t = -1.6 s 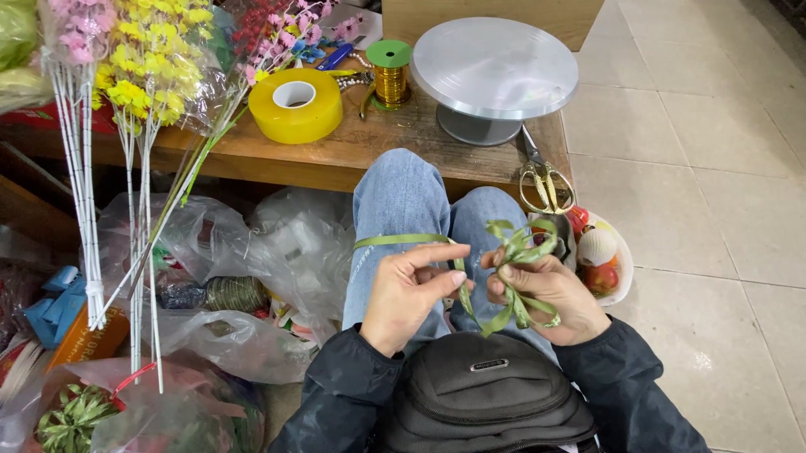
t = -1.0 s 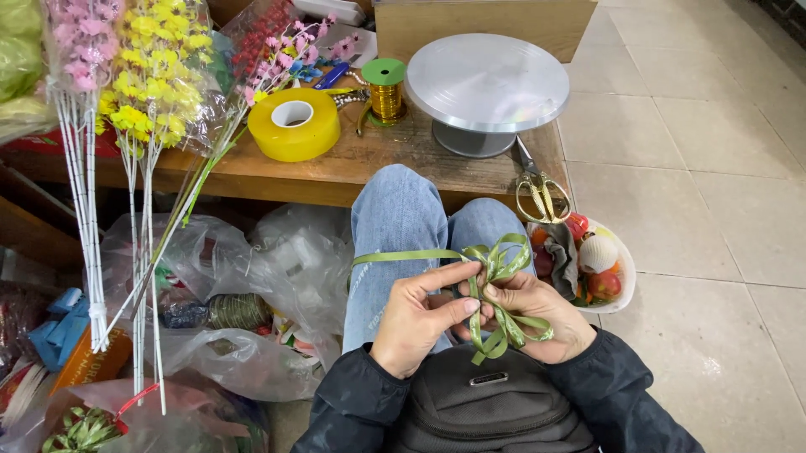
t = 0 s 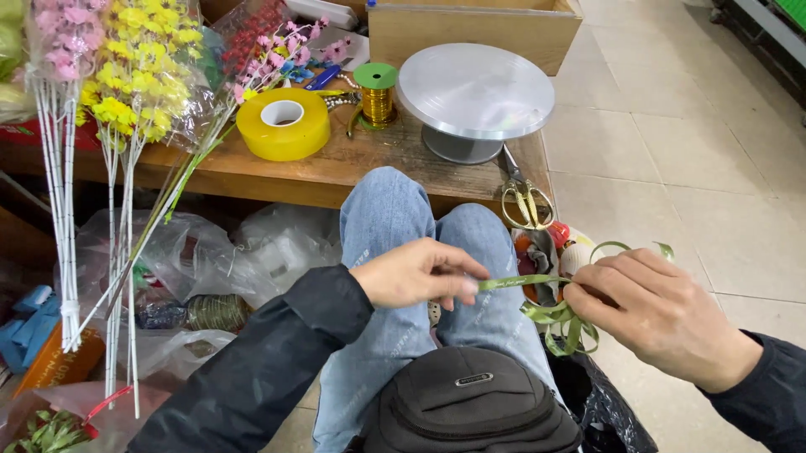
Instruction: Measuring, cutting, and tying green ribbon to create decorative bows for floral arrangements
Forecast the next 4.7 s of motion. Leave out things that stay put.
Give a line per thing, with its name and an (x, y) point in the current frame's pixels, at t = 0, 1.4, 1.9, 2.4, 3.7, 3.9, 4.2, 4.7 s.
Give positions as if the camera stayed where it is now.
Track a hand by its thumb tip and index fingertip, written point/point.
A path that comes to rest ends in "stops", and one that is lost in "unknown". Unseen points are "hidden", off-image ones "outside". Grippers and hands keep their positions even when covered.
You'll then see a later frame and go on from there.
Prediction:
green ribbon bow: (567, 308) (494, 268) (492, 270) (493, 271) (585, 255) (593, 268) (527, 273) (489, 283)
left hand: (471, 288)/(489, 277) (471, 283)/(477, 240) (475, 286)/(482, 237) (475, 286)/(483, 239) (397, 283)/(412, 270) (380, 258)/(388, 250) (431, 254)/(412, 247) (457, 296)/(462, 249)
right hand: (579, 287)/(577, 293) (470, 265)/(469, 270) (473, 267)/(467, 267) (473, 267)/(467, 267) (575, 248)/(576, 239) (578, 259)/(589, 251) (510, 273)/(512, 263) (471, 284)/(456, 275)

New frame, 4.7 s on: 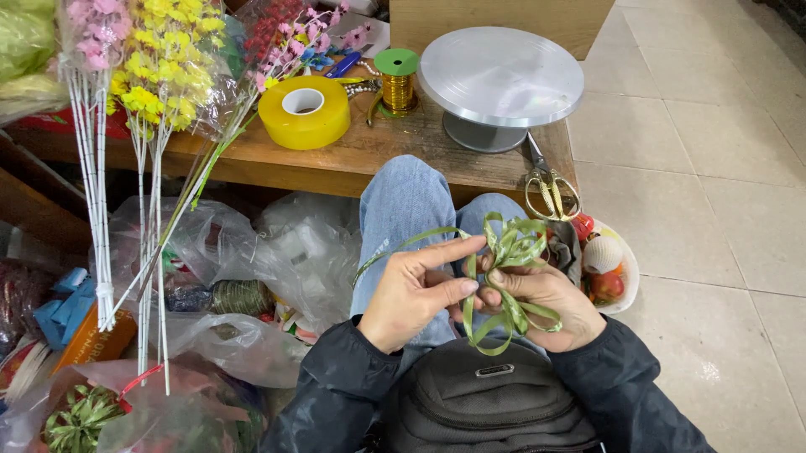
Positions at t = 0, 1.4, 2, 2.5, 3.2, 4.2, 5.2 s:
green ribbon bow: (508, 274) (506, 273) (565, 251) (578, 243) (553, 250) (535, 255) (534, 256)
left hand: (474, 286)/(480, 239) (466, 284)/(484, 231) (482, 276)/(483, 236) (529, 245)/(543, 217) (493, 263)/(506, 221) (507, 273)/(513, 214) (489, 268)/(516, 218)
right hand: (489, 275)/(473, 265) (476, 273)/(481, 266) (580, 214)/(571, 218) (624, 189)/(588, 211) (526, 251)/(523, 237) (506, 251)/(502, 242) (504, 254)/(506, 230)

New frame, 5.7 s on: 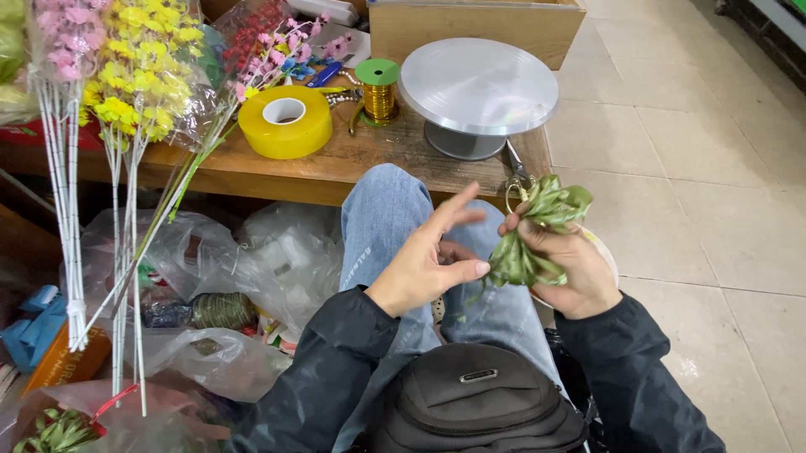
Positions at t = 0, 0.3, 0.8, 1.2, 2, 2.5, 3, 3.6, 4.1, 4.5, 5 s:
green ribbon bow: (536, 230) (558, 224) (574, 213) (589, 209) (574, 217) (543, 231) (532, 233) (515, 220) (446, 182) (460, 225) (457, 233)
left hand: (483, 270)/(475, 187) (499, 285)/(497, 210) (452, 249)/(463, 218) (413, 247)/(422, 226) (481, 226)/(483, 210) (540, 239)/(510, 212) (503, 239)/(498, 227) (488, 216)/(485, 207) (442, 183)/(432, 180) (461, 221)/(455, 220) (456, 227)/(454, 229)
right hand: (518, 221)/(516, 208) (550, 205)/(553, 191) (568, 196)/(573, 182) (583, 192)/(590, 177) (566, 199)/(570, 185) (513, 229)/(523, 207) (510, 231)/(514, 216) (494, 207)/(499, 196) (455, 274)/(444, 269) (538, 270)/(535, 269) (515, 203)/(535, 180)

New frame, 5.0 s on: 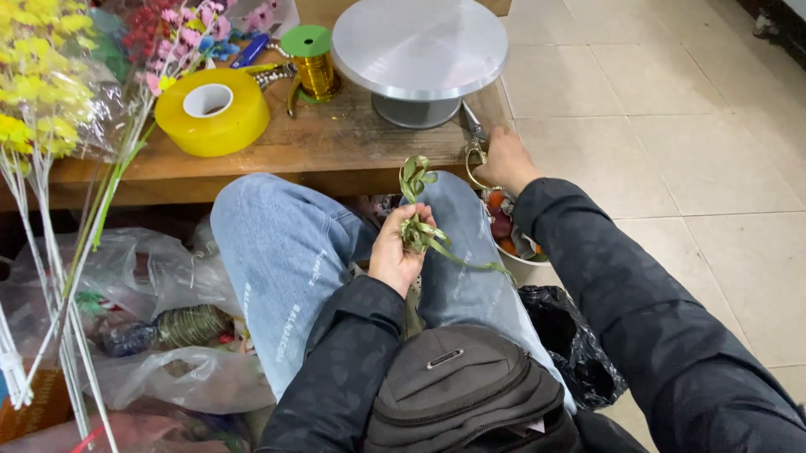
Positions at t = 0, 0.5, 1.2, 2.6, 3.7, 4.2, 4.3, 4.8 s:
green ribbon bow: (418, 214) (415, 210) (413, 212) (423, 239) (450, 239) (460, 241) (456, 241) (438, 297)
gold-handled scissors: (480, 143) (541, 332) (523, 300) (500, 159) stops
left hand: (416, 208)/(415, 209) (407, 203)/(412, 200) (413, 206)/(409, 206) (423, 235)/(418, 233) (447, 245)/(440, 236) (449, 240)/(447, 236) (442, 238)/(445, 236) (451, 259)/(453, 259)
right hand: (476, 171)/(494, 143) (608, 321)/(550, 322) (540, 275)/(502, 303) (507, 268)/(505, 260) (448, 243)/(448, 247) (455, 243)/(454, 246) (456, 246)/(453, 248) (460, 273)/(453, 277)

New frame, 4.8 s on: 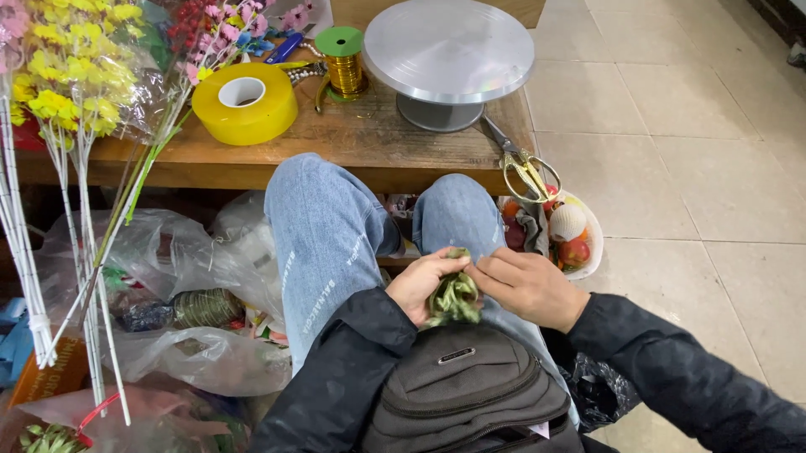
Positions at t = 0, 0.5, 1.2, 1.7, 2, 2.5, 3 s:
green ribbon bow: (453, 296) (448, 291) (463, 316) (455, 317) (447, 320) (452, 316) (444, 322)
short green ribbon strip: hidden (475, 263) (477, 280) (489, 277) (485, 281) (485, 272) hidden
left hand: (467, 260)/(469, 260) (469, 259)/(467, 260) (488, 290)/(482, 293) (483, 283)/(485, 287) (482, 283)/(485, 286) (481, 280)/(482, 283) (477, 287)/(483, 289)
right hand: (477, 272)/(470, 275) (489, 259)/(481, 251) (490, 278)/(485, 284) (494, 285)/(495, 295) (498, 284)/(488, 291) (494, 275)/(489, 275) (492, 291)/(491, 300)

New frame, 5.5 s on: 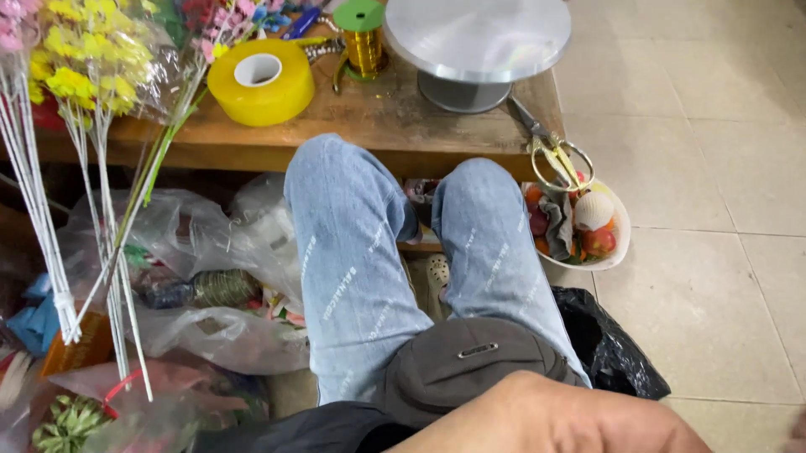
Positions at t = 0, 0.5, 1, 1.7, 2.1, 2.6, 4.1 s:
green ribbon bow: hidden (548, 398) (522, 380) (529, 366) (503, 314) (498, 269) (485, 272)

